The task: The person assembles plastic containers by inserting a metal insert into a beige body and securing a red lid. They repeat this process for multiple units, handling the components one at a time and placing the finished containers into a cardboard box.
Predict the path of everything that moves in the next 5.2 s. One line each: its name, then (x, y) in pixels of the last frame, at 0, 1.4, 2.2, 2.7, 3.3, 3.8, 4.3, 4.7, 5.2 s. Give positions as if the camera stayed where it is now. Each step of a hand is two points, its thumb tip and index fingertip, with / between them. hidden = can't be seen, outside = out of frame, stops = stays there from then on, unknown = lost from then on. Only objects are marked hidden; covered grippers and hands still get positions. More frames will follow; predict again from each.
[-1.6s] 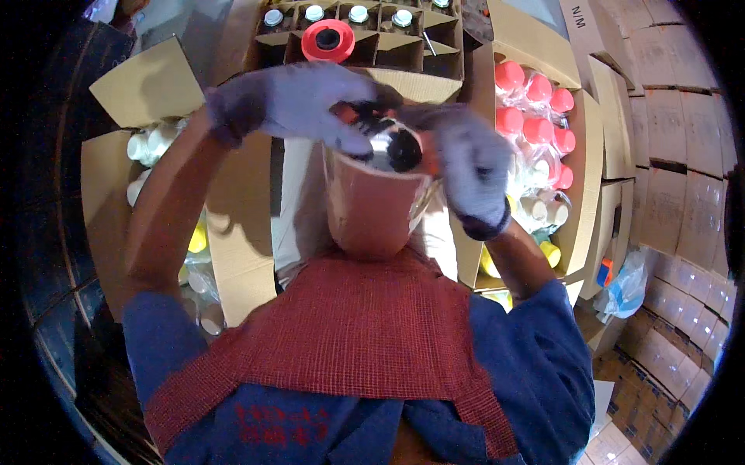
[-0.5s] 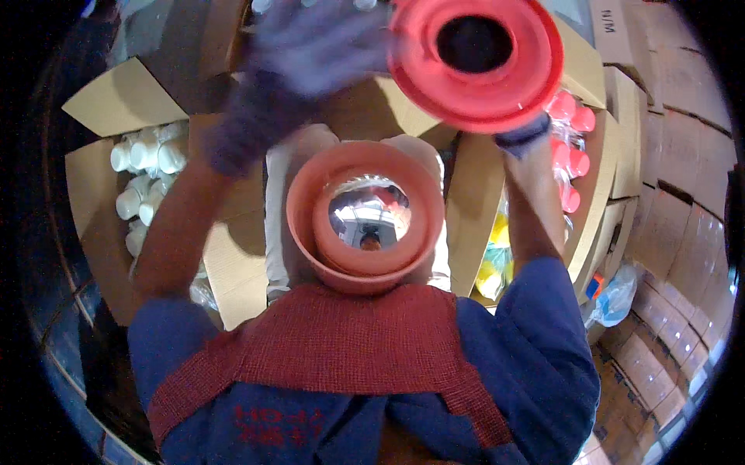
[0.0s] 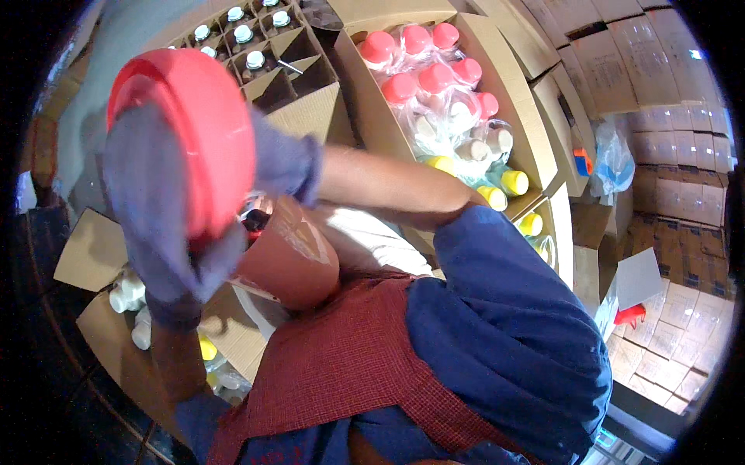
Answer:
pink thermos body: (291, 258) (291, 258) (291, 258) (291, 258) (297, 261) (308, 265) (307, 261) (309, 268) (317, 268)
red lid with black center: (192, 134) (222, 177) (232, 194) (224, 210) (226, 210) (272, 218) (249, 205) (255, 220) (240, 196)
left hand: (191, 195)/(160, 150) (200, 222)/(194, 169) (176, 218)/(144, 188) (202, 245)/(191, 205) (194, 235)/(190, 207) (249, 239)/(245, 212) (210, 240)/(214, 211) (245, 225)/(227, 197) (299, 242)/(295, 200)
right hand: (216, 130)/(207, 109) (255, 93)/(230, 117) (319, 70)/(260, 102) (330, 58)/(271, 110) (287, 106)/(251, 147) (279, 108)/(239, 154) (288, 100)/(244, 137) (301, 122)/(259, 149) (286, 96)/(246, 146)

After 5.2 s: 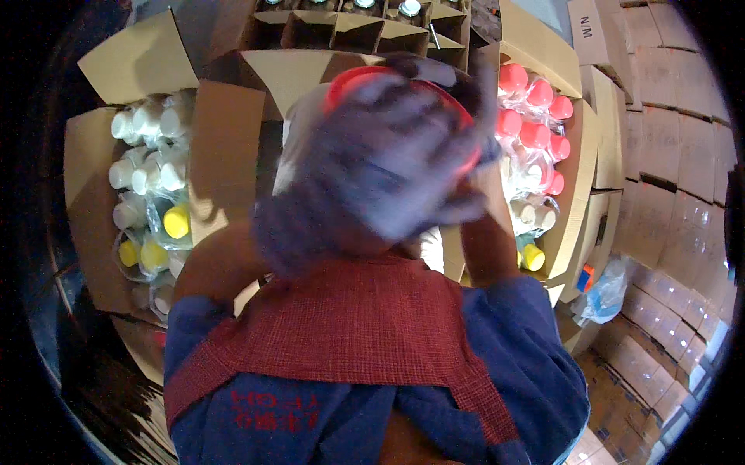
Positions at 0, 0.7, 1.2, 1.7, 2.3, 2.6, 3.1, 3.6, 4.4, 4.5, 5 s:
pink thermos body: (368, 217) (371, 221) (357, 162) (375, 190) (349, 129) hidden hidden hidden hidden (356, 229) (356, 229)
red lid with black center: (396, 105) (434, 167) (397, 103) (426, 144) (401, 85) (416, 103) (417, 163) (396, 244) (412, 161) (380, 149) (380, 149)
small metal rod: (434, 36) (434, 36) (434, 36) (434, 36) (434, 36) (440, 54) (468, 187) (434, 163) (476, 33) (453, 27) (440, 37)
left hand: (430, 186)/(451, 149) (393, 165)/(418, 125) (451, 206)/(469, 173) (472, 231)/(482, 199) (441, 163)/(452, 121) (396, 117)/(399, 78) (349, 86)/(406, 92) (349, 162)/(410, 135) (345, 114)/(360, 96) (293, 106)/(306, 95) (284, 188)/(273, 196)
right hand: (482, 67)/(410, 71) (566, 153)/(465, 103) (510, 84)/(444, 76) (448, 91)/(415, 80) (418, 60)/(396, 57) (431, 38)/(441, 36) (473, 150)/(456, 101) (474, 219)/(436, 197) (472, 43)/(477, 40) (451, 39)/(458, 33) (464, 46)/(465, 33)

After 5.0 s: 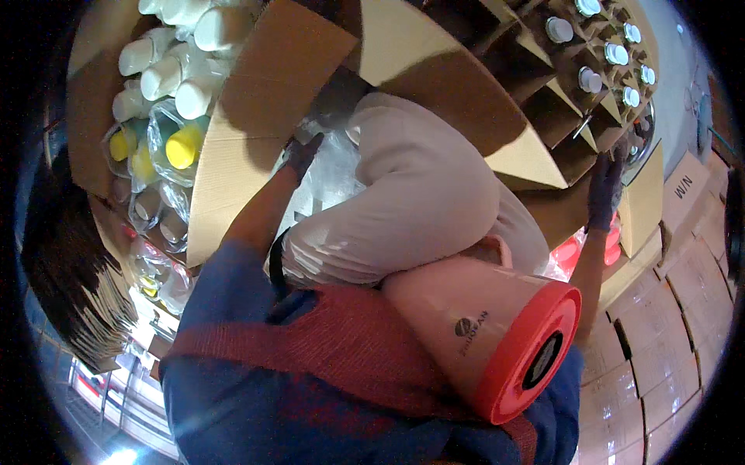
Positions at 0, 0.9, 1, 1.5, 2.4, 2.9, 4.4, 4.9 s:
pink thermos body: (452, 323) (452, 323) (452, 323) (452, 323) (368, 342) (401, 327) (155, 112) (155, 112)
red lid with black center: (536, 355) (536, 355) (536, 355) (536, 355) (393, 218) (542, 213) hidden hidden
clear plastic bag: (329, 174) (594, 202) (635, 303) (655, 213) (486, 227) (540, 281) (165, 119) (165, 119)
beige thermos body: hidden hidden hidden hidden hidden hidden (141, 96) (81, 160)
beige cup cap: hidden hidden hidden hidden hidden hidden (136, 98) (55, 223)
left hand: (316, 137)/(300, 133) (532, 329)/(598, 199) (609, 375)/(670, 318) unknown
right hand: (593, 159)/(606, 146) (633, 294)/(633, 255) (669, 369)/(690, 323) (674, 238)/(688, 206) (453, 284)/(476, 269) (473, 294)/(501, 286) (394, 84)/(397, 52) (466, 279)/(472, 259)

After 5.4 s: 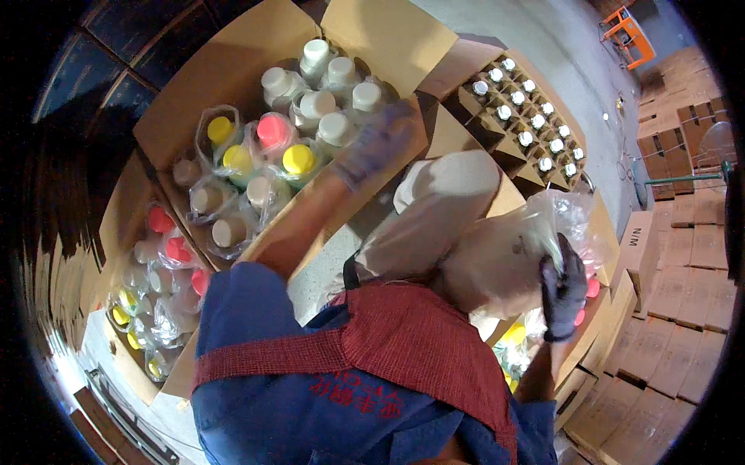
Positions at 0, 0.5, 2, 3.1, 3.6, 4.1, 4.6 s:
clear plastic bag: (553, 232) (545, 190) hidden hidden hidden hidden hidden
beige thermos body: (498, 265) (501, 257) (429, 264) (430, 262) (443, 268) stops
beige lid with black center: hidden hidden (508, 209) (516, 201) (516, 132) (481, 135) (481, 135)
silver glass insert: (553, 163) (553, 163) (553, 163) (553, 163) (553, 160) (540, 164) (589, 173)
left hand: (414, 131)/(415, 115) (315, 103)/(303, 85) (541, 182)/(551, 160) (558, 155)/(564, 144) (545, 107)/(545, 100) (512, 106)/(509, 101) (583, 157)/(578, 142)
right hand: (547, 263)/(563, 238) (546, 224)/(547, 208) (574, 206)/(574, 186) (583, 181)/(583, 168) (574, 151)/(562, 156) (547, 154)/(554, 149) (634, 200)/(655, 171)

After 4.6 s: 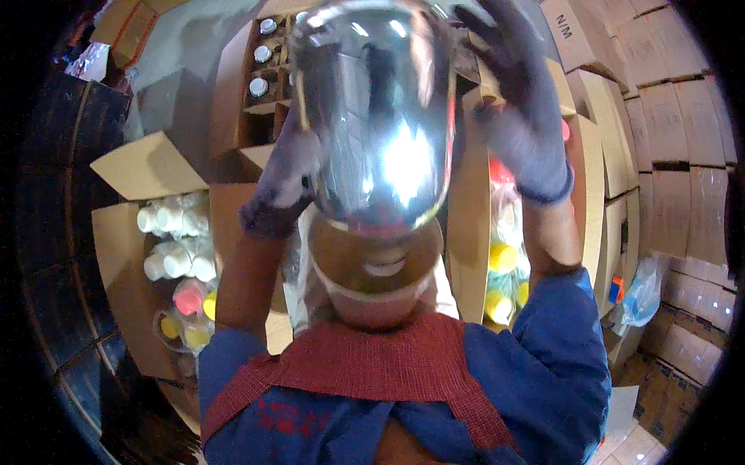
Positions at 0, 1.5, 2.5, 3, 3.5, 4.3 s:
beige thermos body: (375, 285) (447, 241) (453, 252) (443, 253) (448, 228) (349, 275)
silver glass insert: (372, 116) (420, 260) (439, 249) (398, 224) (392, 223) (324, 243)
beige cup cap: hidden (403, 385) (403, 385) (403, 385) (372, 316) hidden
left hand: (326, 131)/(329, 84) (432, 325)/(448, 268) (455, 351)/(492, 274) (448, 326)/(462, 259) (370, 310)/(373, 276) (262, 242)/(304, 239)
right hand: (442, 147)/(455, 11) (471, 244)/(458, 219) (480, 252)/(460, 224) (505, 259)/(478, 235) (508, 263)/(487, 244) (306, 308)/(309, 280)

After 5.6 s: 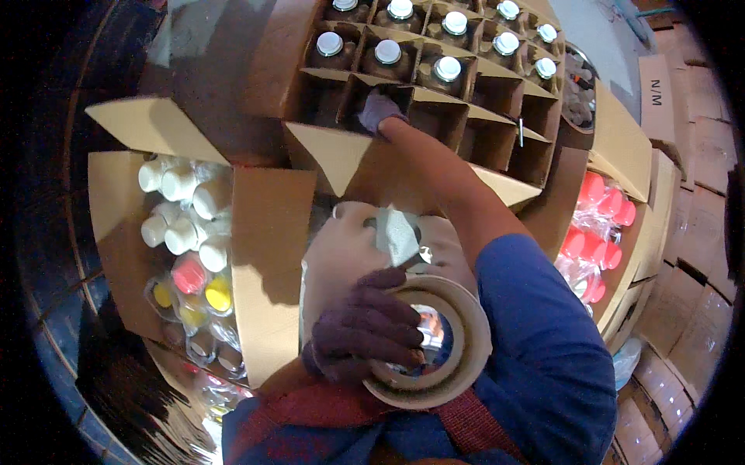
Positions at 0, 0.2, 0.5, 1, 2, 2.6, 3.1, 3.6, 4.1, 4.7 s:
beige thermos body: (425, 343) (436, 345) (419, 340) (419, 340) (419, 340) (419, 340) (422, 368) (420, 386) (420, 386) (428, 391)
beige lid with black center: hidden hidden (408, 95) outside outside (583, 373) (497, 368) (464, 360) (464, 360) (486, 358)
silver glass insert: (426, 337) (437, 326) (436, 341) (436, 341) (436, 341) (436, 341) hidden hidden hidden hidden
beige plastic ring: (454, 343) (467, 337) (425, 378) (425, 378) (425, 378) (425, 378) hidden hidden hidden hidden
left hand: (381, 366)/(412, 354) (389, 352)/(420, 340) (340, 209)/(337, 162) (366, 437)/(303, 412) outside (523, 373)/(601, 288) (457, 420)/(501, 387) (367, 344)/(364, 265) (347, 333)/(365, 305) (450, 395)/(476, 381)
right hand: (360, 111)/(372, 100) (368, 118)/(370, 103) (447, 104)/(443, 69) (423, 461)/(482, 427) (566, 455)/(614, 424) (599, 291)/(557, 248) (516, 278)/(480, 265) (625, 329)/(613, 297) (637, 336)/(594, 334) (577, 298)/(503, 293)

